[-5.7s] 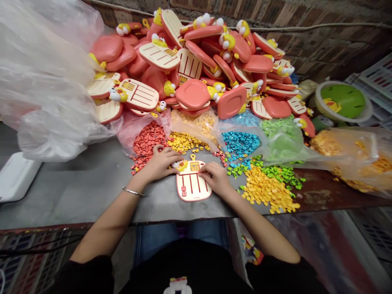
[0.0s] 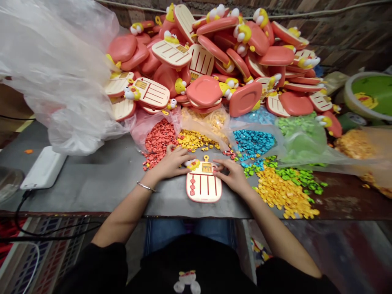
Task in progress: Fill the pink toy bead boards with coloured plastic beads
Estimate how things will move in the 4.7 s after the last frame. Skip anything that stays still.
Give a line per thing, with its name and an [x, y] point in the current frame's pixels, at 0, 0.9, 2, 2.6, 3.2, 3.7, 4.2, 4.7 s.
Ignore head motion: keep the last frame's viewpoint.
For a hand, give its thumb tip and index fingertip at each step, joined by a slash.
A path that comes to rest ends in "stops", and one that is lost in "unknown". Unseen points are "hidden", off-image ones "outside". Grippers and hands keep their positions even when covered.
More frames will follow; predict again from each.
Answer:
yellow plastic bead: hidden hidden [214, 175] [202, 195] stops
right hand: [214, 171]/[211, 161] [201, 166]/[196, 163] [211, 175]/[212, 173] [204, 157]/[200, 156] [213, 165]/[212, 166] [205, 175]/[204, 175] [209, 149]/[205, 149] [213, 167]/[210, 168]

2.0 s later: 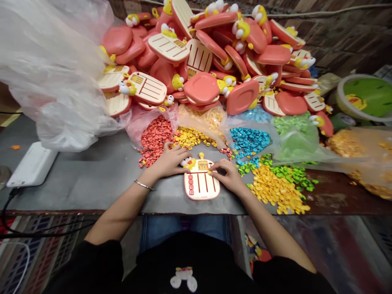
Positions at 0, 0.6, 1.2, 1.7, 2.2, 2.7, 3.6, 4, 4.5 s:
yellow plastic bead: [210, 172] [198, 192] stops
right hand: [207, 172]/[208, 170] [201, 154]/[197, 153] [210, 162]/[209, 163] [201, 173]/[200, 172] [206, 147]/[201, 147] [210, 164]/[206, 166] [203, 146]/[200, 144] [211, 162]/[208, 163] [203, 173]/[200, 171]

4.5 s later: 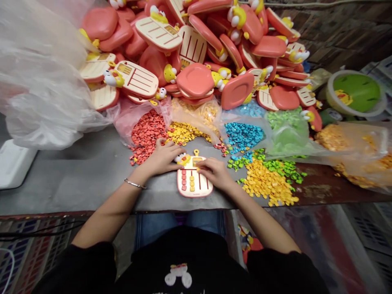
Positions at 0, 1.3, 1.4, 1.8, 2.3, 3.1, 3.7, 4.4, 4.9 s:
blue plastic bead: hidden [221, 149] [213, 155] [204, 164] [199, 183] [201, 188] stops
right hand: [198, 170]/[195, 168] [221, 149]/[219, 147] [212, 155]/[208, 152] [205, 164]/[203, 168] [199, 179]/[196, 176] [212, 158]/[211, 157] [205, 159]/[207, 156] [205, 161]/[203, 162] [200, 178]/[196, 170]

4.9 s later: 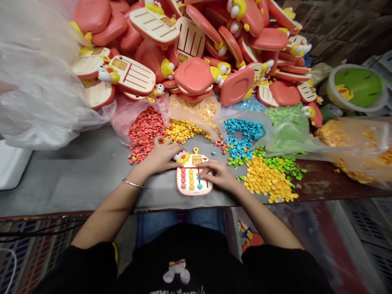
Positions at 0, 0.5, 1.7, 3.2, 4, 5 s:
right hand: [199, 176]/[196, 168] [208, 154]/[205, 157] [204, 167]/[202, 167] [207, 167]/[204, 168] [227, 160]/[222, 160] [202, 166]/[197, 158]

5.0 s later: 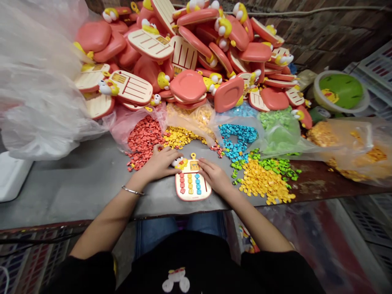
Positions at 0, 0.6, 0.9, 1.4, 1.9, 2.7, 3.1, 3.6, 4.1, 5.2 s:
green plastic bead: [200, 166] [202, 164] [203, 164] [206, 190] stops
right hand: [199, 170]/[194, 163] [204, 166]/[199, 165] [202, 166]/[198, 166] [233, 175]/[231, 175] [200, 162]/[197, 161] [221, 166]/[214, 164] [201, 163]/[200, 167] [234, 169]/[233, 167] [217, 164]/[212, 163] [242, 180]/[239, 180]

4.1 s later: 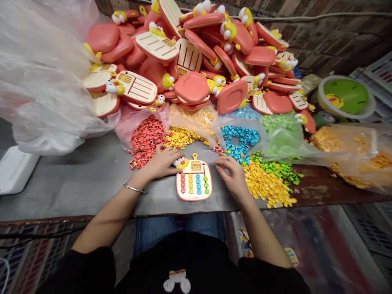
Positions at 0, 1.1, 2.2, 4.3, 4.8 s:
pink and cream toy bead board: [194, 181] [194, 181] [193, 180] [244, 206] hidden
yellow plastic bead: [191, 191] [191, 191] [191, 191] [230, 214] hidden
blue plastic bead: [199, 192] [199, 192] [199, 192] [235, 222] hidden
green plastic bead: [207, 191] [207, 191] [207, 191] [241, 231] hidden
left hand: [184, 171]/[186, 159] [184, 170]/[185, 159] [182, 168]/[183, 157] [180, 164]/[181, 150] [173, 156]/[174, 150]
right hand: [219, 166]/[214, 164] [243, 182]/[240, 182] [205, 165]/[203, 168] [248, 191]/[237, 193] unknown

